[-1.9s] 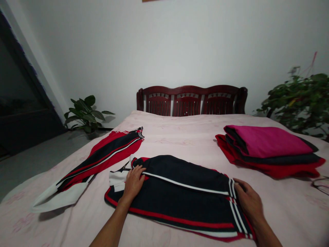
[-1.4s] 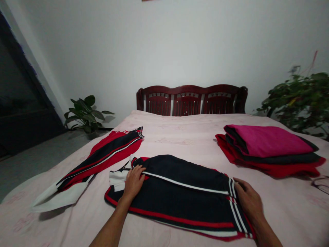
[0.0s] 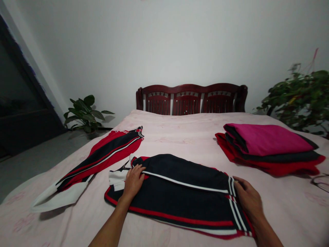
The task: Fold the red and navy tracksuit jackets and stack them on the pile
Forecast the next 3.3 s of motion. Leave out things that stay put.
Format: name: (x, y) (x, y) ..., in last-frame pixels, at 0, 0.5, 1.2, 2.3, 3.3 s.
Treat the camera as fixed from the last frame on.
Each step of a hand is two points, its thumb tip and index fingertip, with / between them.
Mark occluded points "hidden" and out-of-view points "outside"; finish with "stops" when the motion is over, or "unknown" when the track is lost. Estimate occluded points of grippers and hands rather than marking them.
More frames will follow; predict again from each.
red and navy tracksuit jacket: (177, 193) (178, 193) (176, 192) (182, 199) (176, 199)
left hand: (143, 173)/(145, 168) (143, 173)/(145, 166) (175, 176)/(176, 167) unknown
right hand: (235, 180)/(233, 177) (237, 179)/(238, 177) (235, 183)/(233, 188) (201, 175)/(198, 166) (194, 184)/(194, 173)

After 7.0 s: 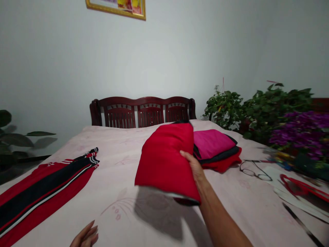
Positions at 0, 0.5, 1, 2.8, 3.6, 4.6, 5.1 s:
red and navy tracksuit jacket: (167, 162) (188, 151) (207, 140) stops
red and navy tracksuit jacket with blue badge: (41, 192) (41, 192) (41, 192) (116, 234) (105, 221) (114, 227) (114, 246)

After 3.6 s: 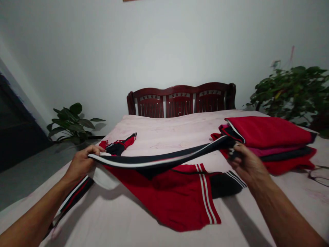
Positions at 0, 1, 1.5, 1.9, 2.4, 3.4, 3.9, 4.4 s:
red and navy tracksuit jacket with blue badge: (167, 185) (166, 193) (167, 206) (165, 207) (168, 218) (168, 209) (173, 188) (172, 189)
left hand: (100, 156)/(97, 157) (107, 182)/(111, 176) (104, 199)/(110, 201) (107, 206)/(111, 198) (112, 213)/(114, 204) (95, 186)/(95, 183) (124, 153)/(122, 147) (127, 174)/(126, 168)
right hand: (232, 148)/(235, 146) (202, 163)/(201, 156) (202, 182)/(198, 179) (203, 182)/(198, 182) (232, 204)/(226, 206) (231, 210)/(222, 201) (200, 137)/(198, 135) (211, 182)/(214, 172)

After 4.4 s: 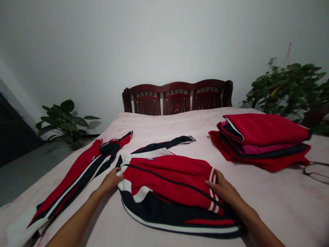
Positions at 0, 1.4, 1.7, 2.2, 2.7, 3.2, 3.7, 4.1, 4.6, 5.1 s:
red and navy tracksuit jacket with blue badge: (170, 189) (178, 195) (175, 192) (170, 179) (171, 185) (175, 190) stops
left hand: (122, 175)/(121, 169) (129, 171)/(128, 170) (141, 166)/(140, 165) (135, 157)/(132, 147) (140, 196)/(145, 184) (128, 216)/(131, 221) (126, 210)/(129, 213) (125, 209)/(129, 211) stops

